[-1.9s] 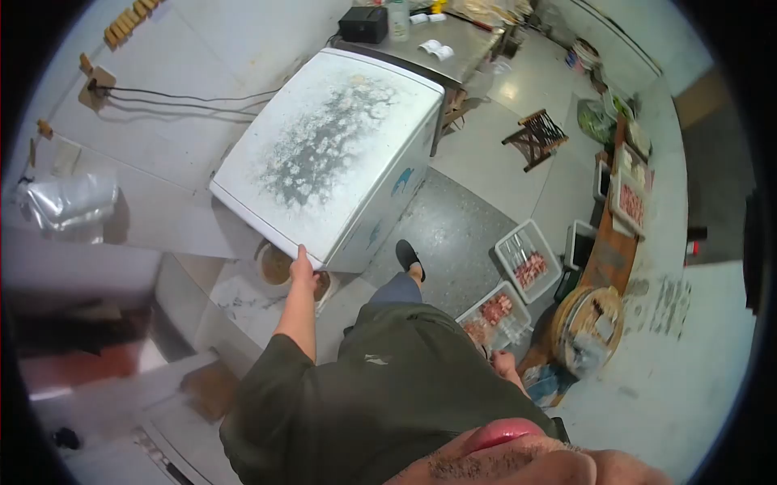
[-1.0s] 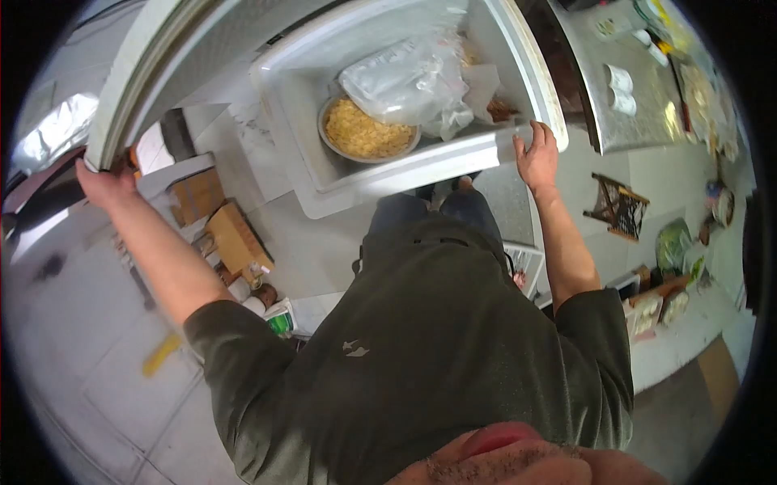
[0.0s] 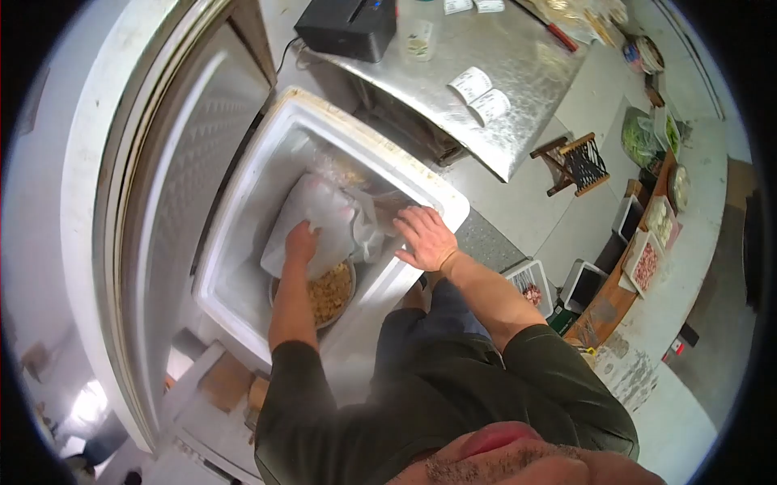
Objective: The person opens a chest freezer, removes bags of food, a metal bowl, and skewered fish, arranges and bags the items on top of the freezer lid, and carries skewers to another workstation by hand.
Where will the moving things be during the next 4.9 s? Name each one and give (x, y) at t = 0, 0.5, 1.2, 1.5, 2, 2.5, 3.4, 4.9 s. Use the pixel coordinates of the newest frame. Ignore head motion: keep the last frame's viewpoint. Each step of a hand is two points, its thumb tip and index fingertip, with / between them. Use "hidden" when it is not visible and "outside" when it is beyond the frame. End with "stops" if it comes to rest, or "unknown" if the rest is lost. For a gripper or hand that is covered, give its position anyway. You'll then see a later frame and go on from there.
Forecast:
large knotted translucent food bag: (322, 224) (310, 258) (529, 202) (627, 123) (566, 25) (536, 45) stops
metal bowl of yellow food: (316, 291) (316, 291) (316, 291) (316, 291) (316, 291) (316, 291) (318, 269) outside
left hand: (316, 229)/(308, 224) (269, 287)/(264, 283) (597, 213)/(617, 201) (686, 109)/(690, 106) (608, 21)/(604, 18) (437, 262)/(421, 256) (309, 297)/(311, 297) (511, 187)/(493, 178)
right hand: (401, 251)/(401, 220) (402, 251)/(403, 221) (595, 219)/(570, 194) (653, 161)/(637, 148) (609, 64)/(593, 66) (566, 103)/(565, 99) (512, 320)/(517, 312) (600, 43)/(591, 40)

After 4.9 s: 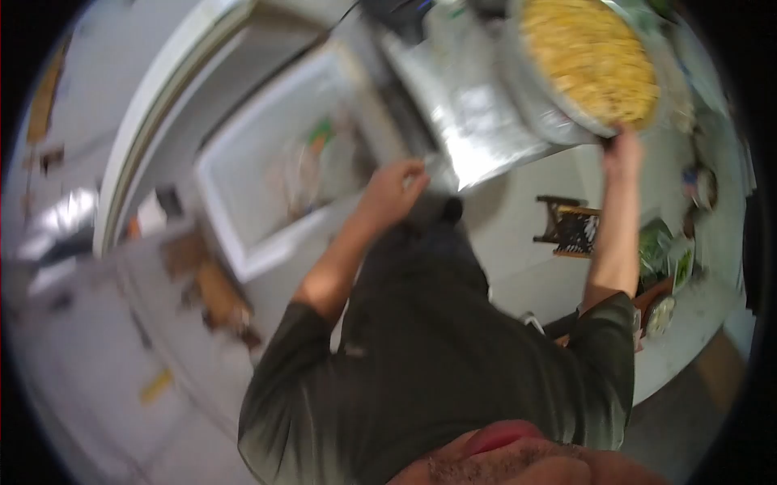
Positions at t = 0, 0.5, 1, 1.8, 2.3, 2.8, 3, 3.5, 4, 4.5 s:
metal bowl of yellow food: (586, 61) (578, 42) (553, 37) (597, 33) hidden hidden hidden hidden hidden hidden
white plastic bag with green print: (339, 168) (339, 168) (339, 168) (339, 168) (339, 168) (336, 164) (329, 168) (269, 167) (255, 164) (302, 164)
left hand: (424, 179)/(418, 168) (272, 222)/(272, 222) (275, 220)/(274, 222) (296, 211)/(293, 211) (301, 203)/(298, 203) (339, 184)/(337, 177) (309, 167)/(312, 164) (227, 164)/(226, 166) (237, 184)/(230, 171) (327, 196)/(328, 190)
right hand: (616, 119)/(611, 114) (616, 71)/(616, 75) (600, 68)/(602, 77) (647, 67)/(649, 78) (634, 72)/(646, 88) (423, 142)/(454, 131) (365, 188)/(383, 174) (358, 185)/(373, 174) stops

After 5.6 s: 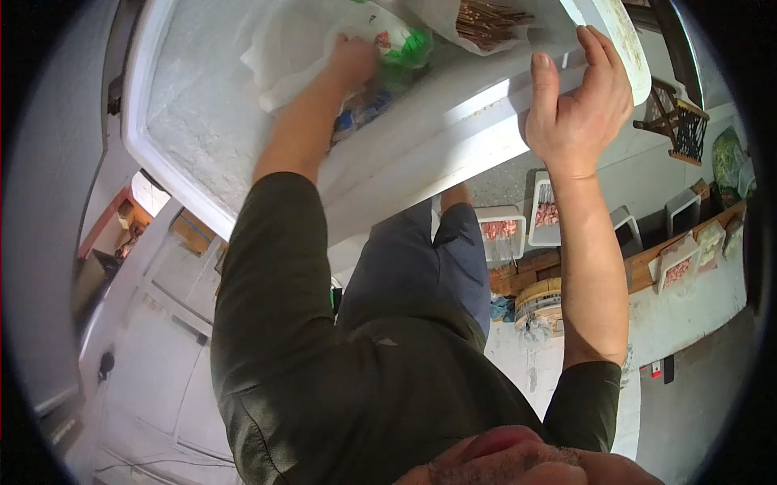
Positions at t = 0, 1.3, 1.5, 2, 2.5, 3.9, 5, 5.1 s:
white plastic bag with green print: (310, 51) (274, 61) (272, 70) (274, 80) (282, 81) (299, 68) (252, 106) (250, 105)
green and white package of skewers: (395, 39) (351, 21) (352, 20) (262, 42) (277, 40) (345, 25) stops
left hand: (371, 64)/(368, 61) (319, 49)/(314, 53) (329, 48)/(318, 52) (245, 33)/(252, 44) (266, 24)/(273, 35) (321, 89)/(313, 85) (251, 74)/(255, 76) (244, 76)/(248, 76)

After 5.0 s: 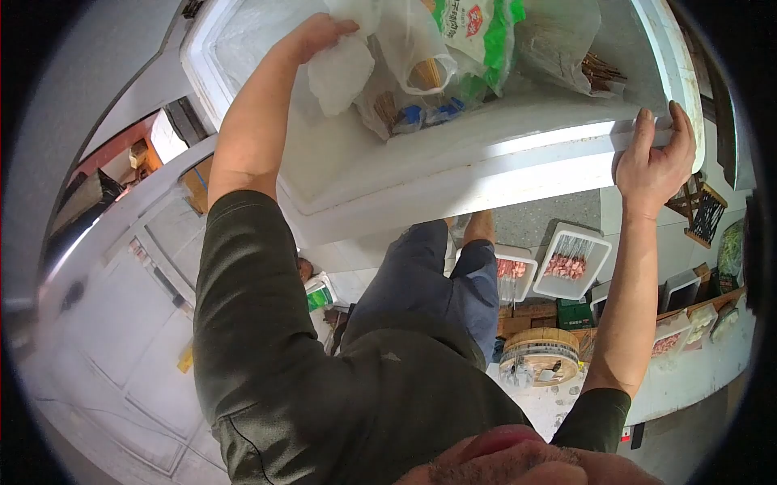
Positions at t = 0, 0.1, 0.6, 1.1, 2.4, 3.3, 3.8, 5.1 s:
white plastic bag with green print: (340, 63) (335, 62) (347, 48) (371, 54) (413, 33) (439, 46) (432, 44) outside
translucent bag of brown skewers: (382, 107) (382, 107) (382, 107) (382, 107) hidden (367, 48) (371, 49) (289, 248)
left hand: (355, 30)/(352, 35) (344, 31)/(344, 34) outside (371, 103)/(373, 92) (378, 33)/(375, 28) (434, 44)/(432, 56) (451, 81)/(440, 87) (170, 451)/(139, 414)

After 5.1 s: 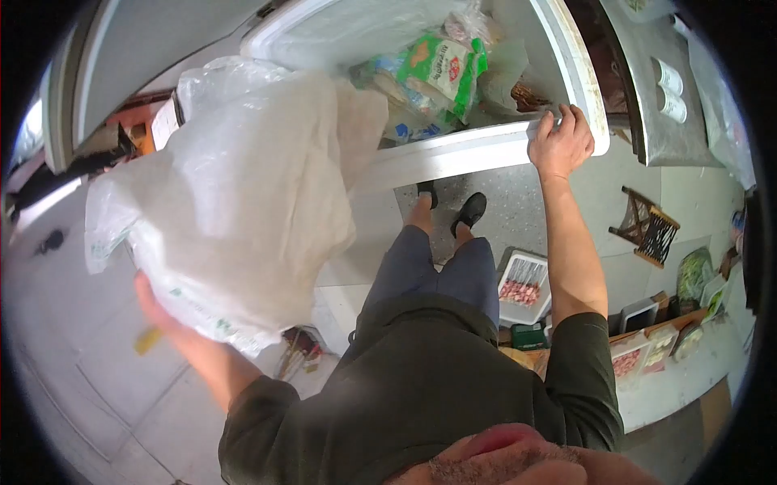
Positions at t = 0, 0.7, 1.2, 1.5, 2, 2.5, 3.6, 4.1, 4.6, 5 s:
white plastic bag with green print: (212, 224) (214, 300) (315, 228) (355, 230) (366, 239) stops
translucent bag of brown skewers: (334, 139) (216, 263) hidden hidden hidden hidden hidden hidden hidden hidden
green and white package of skewers: (443, 70) (443, 70) (443, 70) (443, 70) (430, 69) (458, 71) (363, 75) (350, 228) (364, 201) (305, 177)
left hand: (173, 271)/(153, 245) (210, 310)/(218, 308) (326, 248)/(328, 249) (358, 259)/(356, 260) (284, 163)/(270, 163) (301, 157)/(267, 158) (317, 262)/(315, 259) (434, 356)/(442, 356) (409, 317)/(412, 318) (275, 191)/(263, 189)
right hand: (550, 115)/(563, 107) (550, 107)/(573, 104) (351, 181)/(349, 155) (356, 179)/(357, 151) (400, 113)/(406, 78) (457, 88)/(469, 67) (260, 160)/(289, 114) (331, 240)/(336, 240) (386, 213)/(388, 211) (323, 232)/(331, 238)

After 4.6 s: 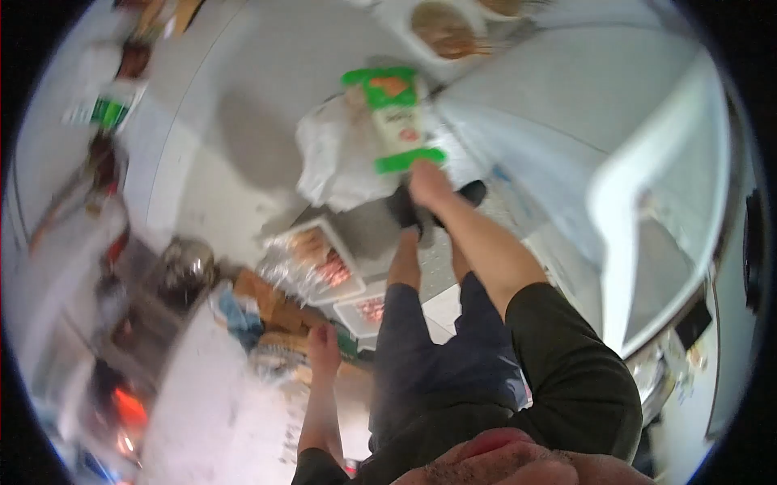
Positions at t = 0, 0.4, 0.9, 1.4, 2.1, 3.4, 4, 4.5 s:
green and white package of skewers: (392, 118) (529, 78) (529, 78) (529, 78) hidden hidden hidden hidden
skewered fish with blue and clear bag: (602, 136) (602, 136) (581, 122) (589, 121) (688, 244) (649, 318) stops
green and white fish tofu package: hidden hidden hidden (665, 174) (665, 174) (565, 139) (563, 149) (540, 130)
left hand: (331, 327)/(328, 325) (669, 172)/(672, 122) (642, 169)/(649, 108) (640, 164)/(643, 105) (649, 164)/(646, 111) (543, 190)/(535, 183) (553, 178)/(546, 169) (524, 128)/(519, 122)
right hand: (418, 174)/(418, 172) (643, 398)/(620, 386) (561, 149)/(572, 160) (581, 154)/(580, 163) (672, 294)/(669, 284) (617, 352)/(614, 354) stops

